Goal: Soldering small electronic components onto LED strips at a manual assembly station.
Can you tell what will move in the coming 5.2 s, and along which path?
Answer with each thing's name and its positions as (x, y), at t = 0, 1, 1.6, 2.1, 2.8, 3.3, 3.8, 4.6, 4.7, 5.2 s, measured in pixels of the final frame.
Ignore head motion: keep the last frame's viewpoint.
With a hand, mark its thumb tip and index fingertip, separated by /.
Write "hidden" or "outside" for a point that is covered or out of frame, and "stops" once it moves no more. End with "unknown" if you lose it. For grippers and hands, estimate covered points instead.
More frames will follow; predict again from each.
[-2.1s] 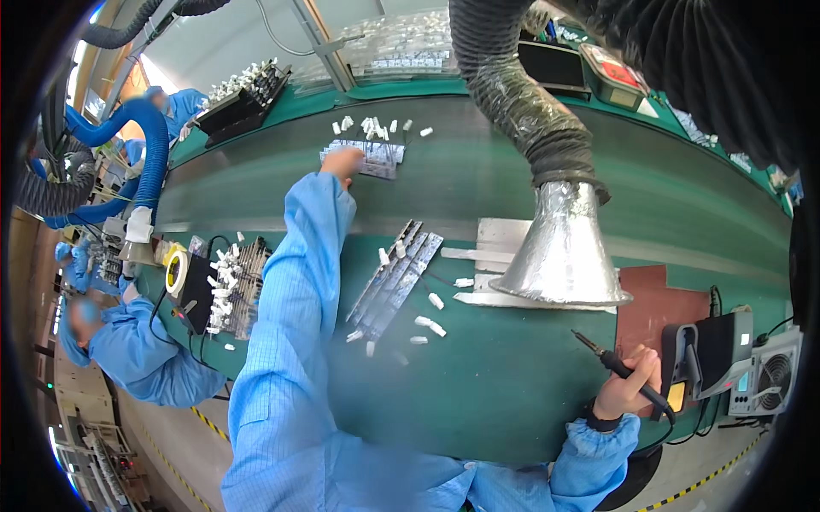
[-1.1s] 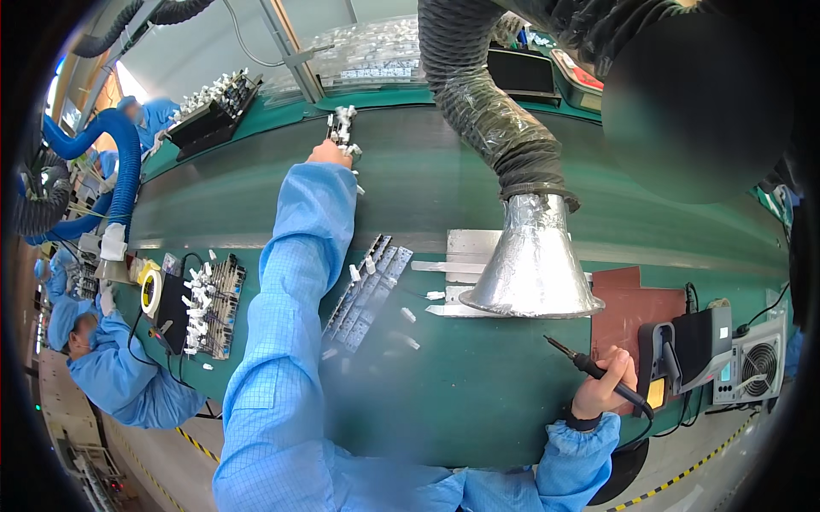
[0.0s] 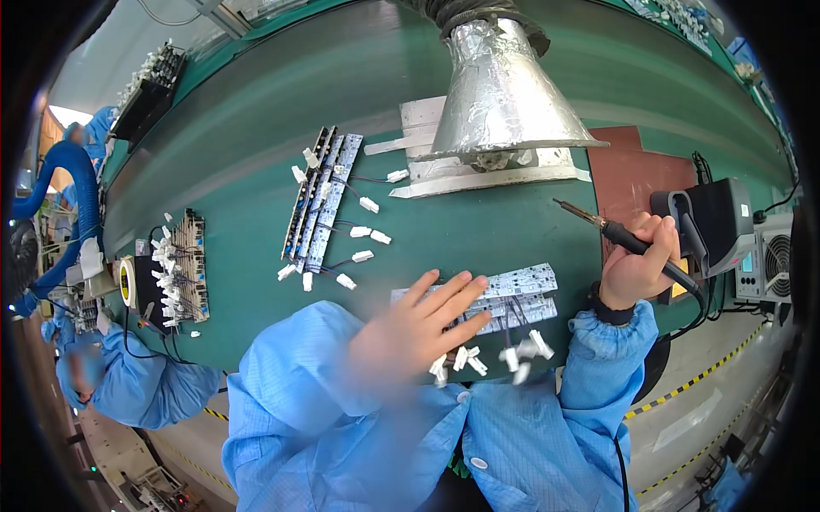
black soldering iron: (623, 237) (636, 239) (525, 301) (519, 298) (563, 284) (570, 265) (568, 264) (607, 241) stops
LED strip with wired connectors: (493, 284) (476, 230) stops
left hand: (437, 343)/(479, 310) (446, 276)/(449, 242) (445, 266)/(454, 231) stops
right hand: (669, 218)/(643, 244) (683, 228)/(656, 248) (549, 298)/(550, 309) (540, 291)/(542, 303) (600, 274)/(582, 286) (605, 245)/(588, 266) (603, 243)/(583, 262) (645, 217)/(618, 235) (643, 214)/(617, 234) (640, 213)/(614, 230)

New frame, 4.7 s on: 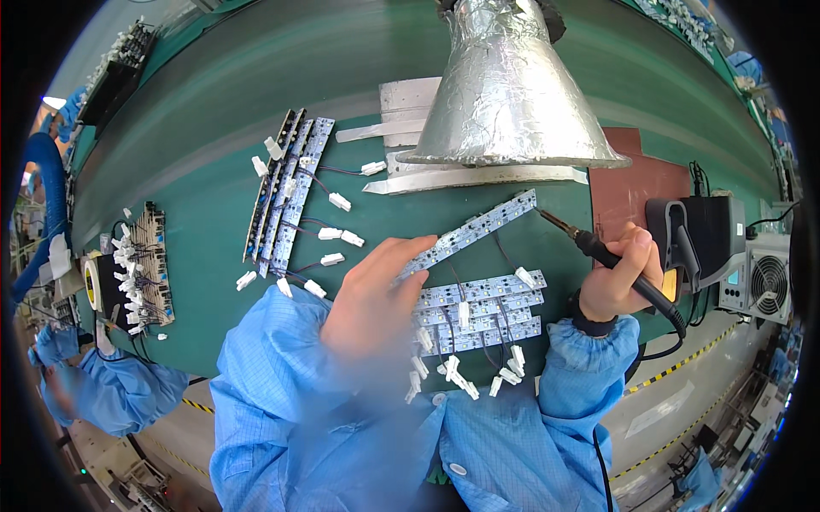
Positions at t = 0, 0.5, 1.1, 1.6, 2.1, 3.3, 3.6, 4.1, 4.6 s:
black soldering iron: (602, 253) (600, 251) (623, 249) (636, 246) (631, 243) (630, 246) (629, 244) (632, 250) (558, 310)
stack of LED strips with white connectors: (287, 192) (287, 192) (287, 192) (287, 192) (287, 192) (313, 28) (322, 27) stops
LED strip with wired connectors: (466, 234) (466, 234) (466, 233) (367, 290) (264, 190) hidden hidden hidden hidden
LED strip with wired connectors: (477, 289) (477, 289) (477, 289) (477, 289) (477, 289) (477, 289) (477, 289) (459, 294) (462, 227)
right hand: (645, 232)/(613, 246) (641, 229)/(610, 242) (666, 232)/(636, 252) (680, 235)/(657, 258) (673, 228)/(650, 249) (671, 231)/(648, 253) (673, 230)/(649, 251) (681, 238)/(653, 260) (601, 310)/(576, 311)

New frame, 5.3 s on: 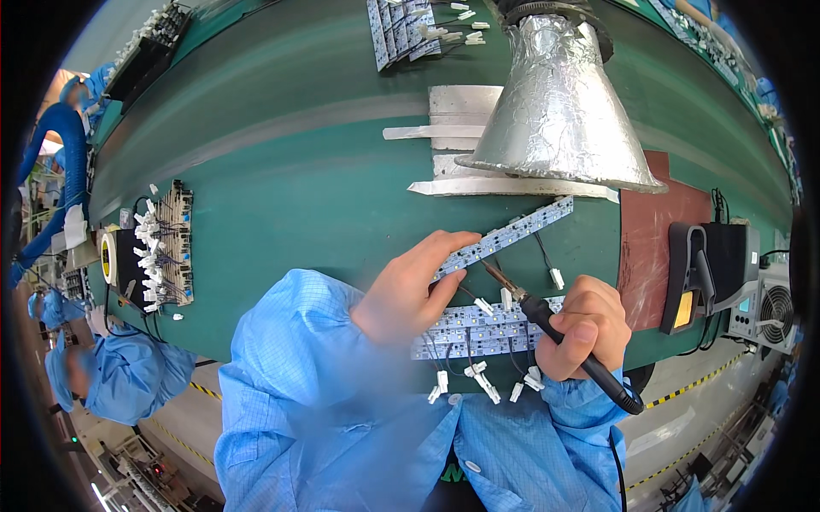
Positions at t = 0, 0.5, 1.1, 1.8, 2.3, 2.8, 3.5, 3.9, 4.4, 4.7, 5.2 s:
black soldering iron: (548, 321) (545, 319) (545, 319) (595, 288) (592, 286) (592, 286) (616, 269) (616, 268) (626, 267) (637, 266) (636, 266)
LED strip with wired connectors: (501, 237) (500, 238) (500, 237) (499, 236) (498, 235) (498, 234) (490, 234) (491, 233) (490, 233) (402, 240) (345, 181)
right hand: (576, 317)/(569, 326) (566, 311)/(563, 323) (565, 309)/(562, 320) (635, 276)/(607, 288) (630, 271)/(605, 285) (633, 273)/(606, 286) (654, 250)/(624, 261) (653, 246)/(625, 250) (665, 251)/(632, 261) (680, 256)/(649, 271) (679, 254)/(647, 271)

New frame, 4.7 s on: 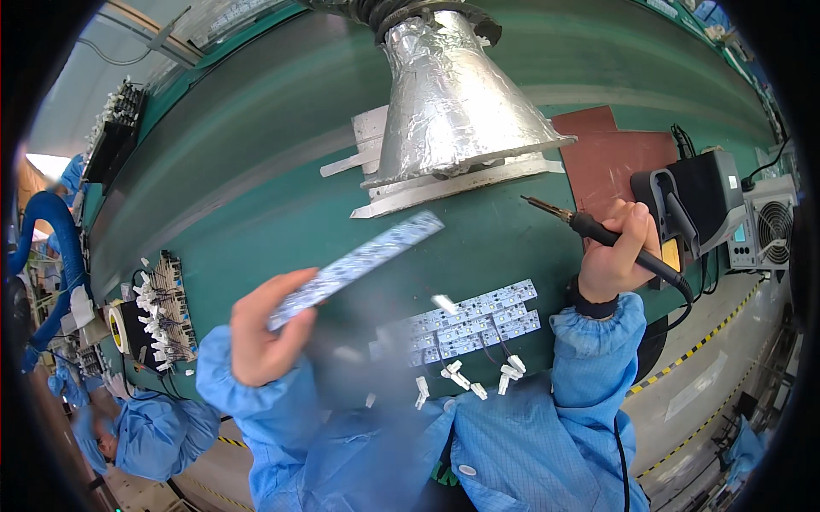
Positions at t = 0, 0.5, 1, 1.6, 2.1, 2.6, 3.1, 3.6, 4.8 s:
black soldering iron: (597, 230) (595, 231) (614, 229) (514, 312) (500, 309) (498, 308) (551, 269) (548, 266) (586, 231)
LED strip with wired connectors: (355, 264) (297, 222) stops
LED strip with wired connectors: (465, 310) (465, 310) (474, 289) (456, 238) (460, 237) (458, 237) (454, 240) stops
left hand: (309, 311)/(308, 269) (378, 331)/(379, 297) (422, 327)/(428, 300) (422, 283)/(426, 243) (421, 286)/(428, 247) stops
right hand: (641, 206)/(612, 232) (638, 205)/(610, 232) (658, 205)/(631, 234) (536, 299)/(534, 310) (516, 296)/(521, 310) (513, 294)/(518, 309) (589, 246)/(569, 267) (582, 239)/(565, 262) (624, 203)/(597, 223)

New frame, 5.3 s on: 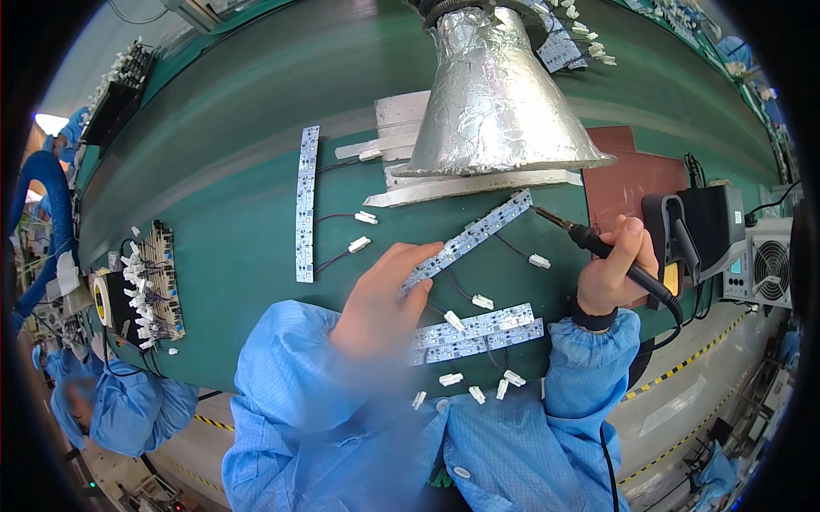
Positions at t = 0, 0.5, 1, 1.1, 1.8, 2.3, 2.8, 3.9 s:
black soldering iron: (597, 244) (602, 244) (623, 247) (620, 247) (613, 246) (613, 249) (620, 257) (520, 309)
LED strip with wired connectors: (466, 239) (467, 239) (416, 267) (352, 259) (289, 207) stops
LED strip with wired connectors: (466, 328) (466, 328) (466, 328) (466, 328) (466, 328) (467, 331) (473, 232) hidden
left hand: (425, 285)/(436, 248) (425, 285)/(435, 247) (371, 326)/(363, 286) (325, 321)/(308, 282) (312, 279)/(295, 246) (416, 351)/(420, 327) (433, 276)/(431, 242) unknown
right hand: (636, 219)/(607, 231) (644, 223)/(613, 239) (667, 229)/(640, 252) (663, 228)/(638, 253) (655, 225)/(629, 250) (655, 227)/(628, 252) (667, 247)/(636, 269) (542, 297)/(544, 312)

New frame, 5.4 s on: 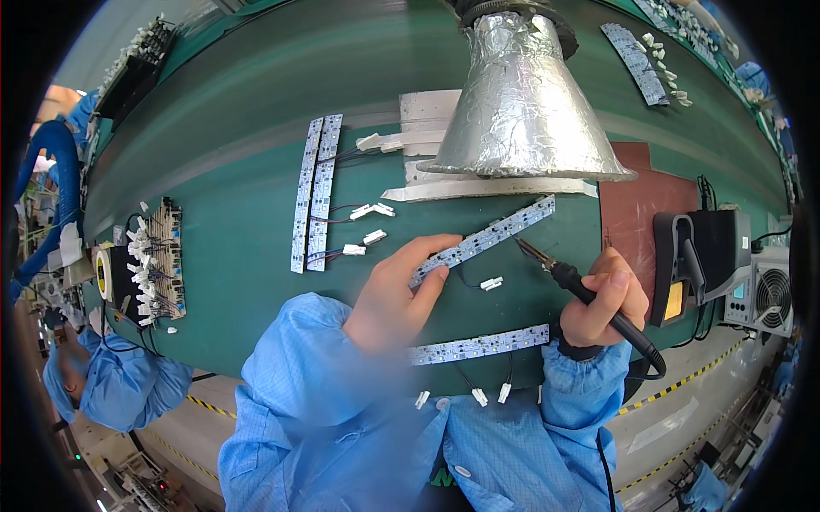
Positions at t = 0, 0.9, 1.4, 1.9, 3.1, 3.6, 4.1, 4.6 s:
black soldering iron: (578, 285) (600, 281) (604, 267) (602, 265) (625, 265) stops
LED strip with wired connectors: (484, 239) (480, 240) (474, 239) (473, 240) (297, 221) (291, 188) (279, 185) (294, 187)
left hand: (442, 272)/(453, 242) (440, 273)/(448, 240) (428, 279)/(435, 243) (427, 279)/(436, 245) (257, 285)/(259, 256) (285, 248)/(274, 216) (266, 241)/(266, 213) (285, 257)/(275, 229)
right hand: (618, 268)/(593, 284) (647, 266)/(616, 283) (644, 247)/(613, 257) (641, 244)/(611, 252) (670, 249)/(644, 274) (666, 247)/(638, 271) stops

